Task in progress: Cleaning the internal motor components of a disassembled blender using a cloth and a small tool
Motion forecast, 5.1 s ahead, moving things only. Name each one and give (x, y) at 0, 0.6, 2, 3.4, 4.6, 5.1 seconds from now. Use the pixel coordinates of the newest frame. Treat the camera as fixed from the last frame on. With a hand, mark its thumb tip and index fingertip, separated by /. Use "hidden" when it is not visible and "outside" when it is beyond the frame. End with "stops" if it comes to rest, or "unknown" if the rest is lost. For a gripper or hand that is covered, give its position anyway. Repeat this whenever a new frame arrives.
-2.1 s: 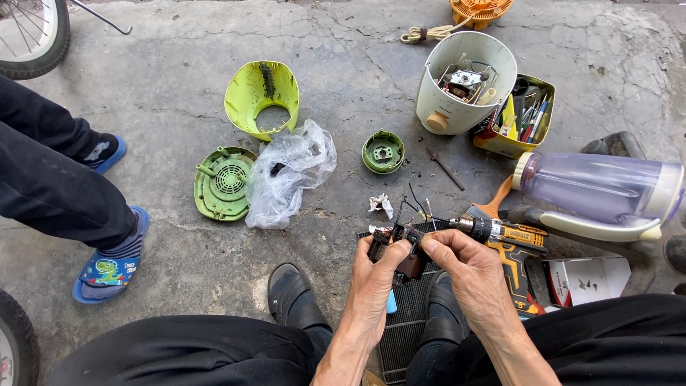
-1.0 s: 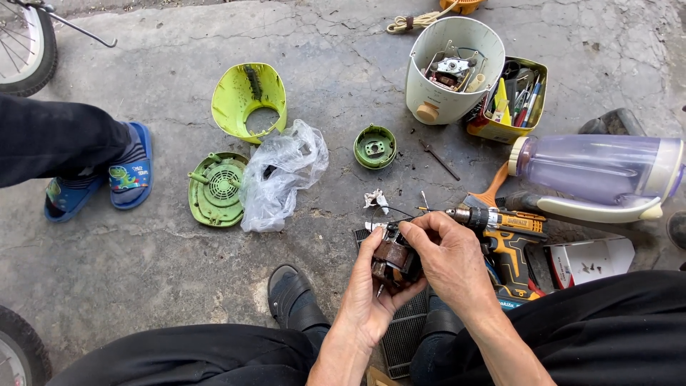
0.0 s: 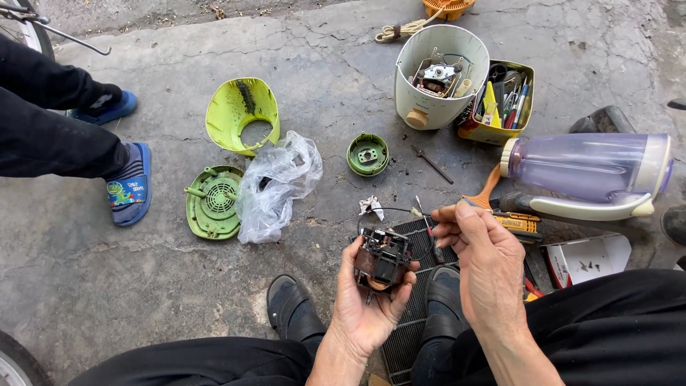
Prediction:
left hand: (352, 239)/(406, 257) (345, 240)/(396, 243) (370, 247)/(385, 239) (380, 249)/(384, 246) (379, 248)/(389, 245) (365, 244)/(390, 245)
right hand: (466, 213)/(447, 211) (463, 225)/(439, 232) (411, 249)/(409, 239) (405, 244)/(403, 249) (399, 248)/(402, 248) (392, 246)/(386, 240)

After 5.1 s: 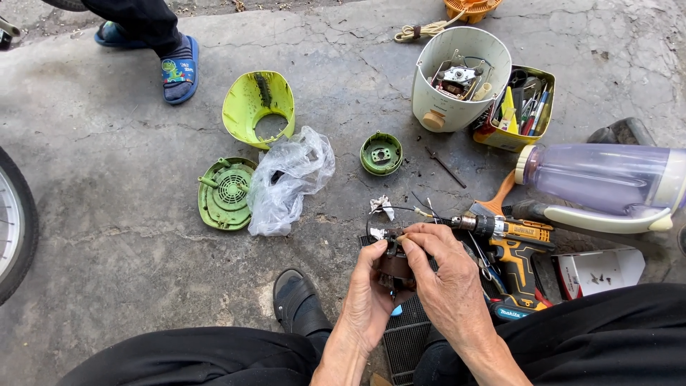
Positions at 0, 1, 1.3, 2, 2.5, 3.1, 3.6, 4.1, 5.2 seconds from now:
black blender motor with copper windings: (396, 265) (397, 260) (396, 257) (377, 244) (378, 244) (378, 243) (383, 248) stops
left hand: (379, 245)/(402, 247) (386, 247)/(404, 250) (395, 252)/(394, 245) (403, 253)/(368, 230) (406, 252)/(362, 227) (404, 251)/(364, 228) (395, 247)/(375, 234) (393, 249)/(386, 236) (388, 245)/(378, 236)
right hand: (407, 250)/(399, 242) (411, 258)/(412, 245) (415, 251)/(410, 249) (419, 245)/(410, 231) (419, 245)/(409, 242) (422, 244)/(413, 239) (415, 246)/(408, 243) (412, 249)/(410, 245) unknown

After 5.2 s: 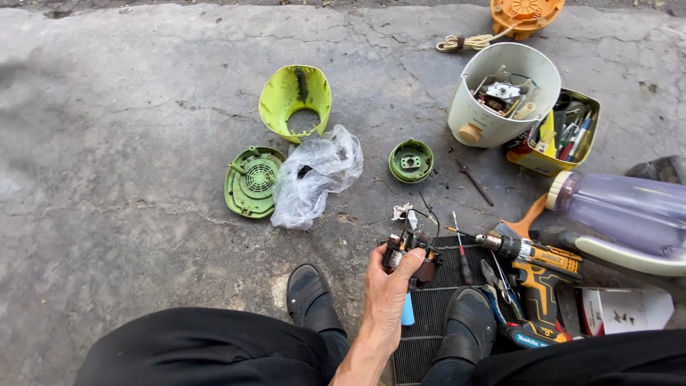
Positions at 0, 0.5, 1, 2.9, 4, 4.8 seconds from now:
black blender motor with copper windings: (411, 257) (406, 257) (403, 255) (402, 247) (373, 247) (372, 246)
left hand: (418, 256)/(405, 246) (413, 253)/(401, 243) (404, 243)/(403, 239) (415, 248)/(406, 232) (390, 251)/(367, 235) (391, 252)/(361, 232)

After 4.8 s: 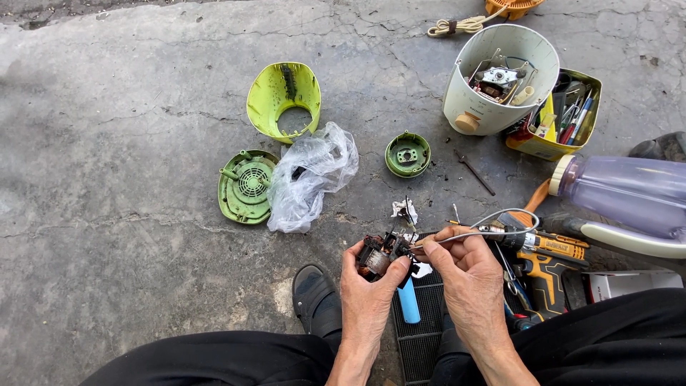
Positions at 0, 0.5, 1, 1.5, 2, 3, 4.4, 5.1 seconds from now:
short grey wire: (508, 231) (506, 230) (498, 234) (503, 233) (500, 235) (487, 230) (436, 210) (436, 210)
left hand: (406, 265)/(371, 243) (406, 265)/(372, 243) (405, 266)/(372, 243) (405, 265)/(372, 243) (405, 265)/(373, 244) (410, 268)/(372, 241) (399, 255)/(383, 248) (391, 251)/(386, 250)
right hand: (431, 250)/(435, 235) (428, 251)/(433, 237) (424, 255)/(426, 243) (425, 252)/(430, 239) (424, 252)/(427, 241) (428, 260)/(427, 252) (410, 261)/(407, 262) (415, 256)/(411, 256)

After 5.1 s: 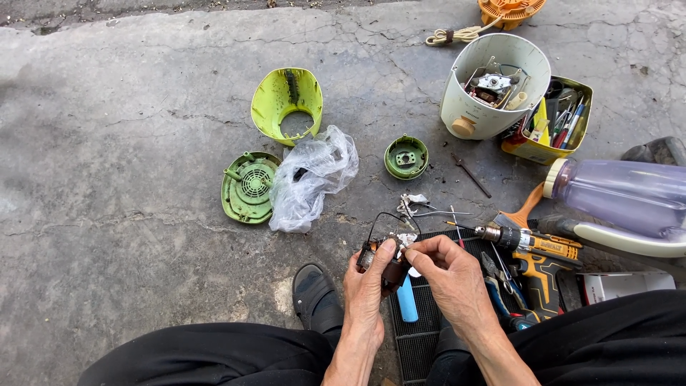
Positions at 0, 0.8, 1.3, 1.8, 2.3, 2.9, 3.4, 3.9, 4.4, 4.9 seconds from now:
black blender motor with copper windings: (383, 264) (385, 260) (385, 259) (384, 256) (383, 256) (380, 254) (369, 251) (355, 239) (360, 244) (355, 261)
small dark motor part (carbon brush): hidden hidden hidden hidden hidden (406, 246) (421, 237) (437, 232) (440, 231) (424, 244)
left hand: (388, 249)/(384, 250) (387, 249)/(380, 246) (380, 246)/(378, 245) (382, 246)/(373, 245) (383, 246)/(372, 246) (385, 245)/(368, 243) (373, 238)/(358, 246) (374, 235)/(344, 235) (373, 248)/(343, 239) (425, 267)/(422, 230)
right hand: (411, 255)/(408, 255) (407, 261)/(407, 235) (405, 257)/(405, 242) (398, 261)/(408, 234) (405, 256)/(408, 239) (411, 251)/(415, 238) (444, 237)/(435, 233) (449, 234)/(435, 234) (455, 236)/(444, 235) (434, 256)/(431, 243)

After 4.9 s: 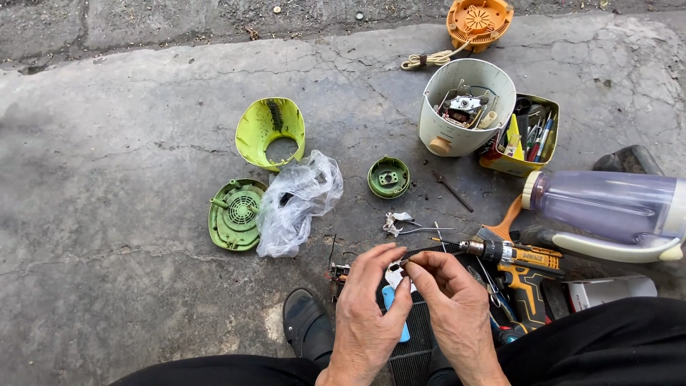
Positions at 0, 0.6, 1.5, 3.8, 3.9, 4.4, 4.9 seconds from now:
small dark motor part (carbon brush): (404, 263) (408, 267) (413, 272) (448, 211) (499, 222) outside (674, 373)
left hand: (404, 287)/(399, 251) (407, 281)/(406, 268) (408, 284)/(409, 274) (442, 223)/(442, 214) (490, 234)/(490, 224) (676, 363)/(678, 355) (658, 362)/(662, 353)
right hand: (414, 274)/(412, 262) (421, 276)/(411, 268) (428, 267)/(412, 265) outside outside outside outside

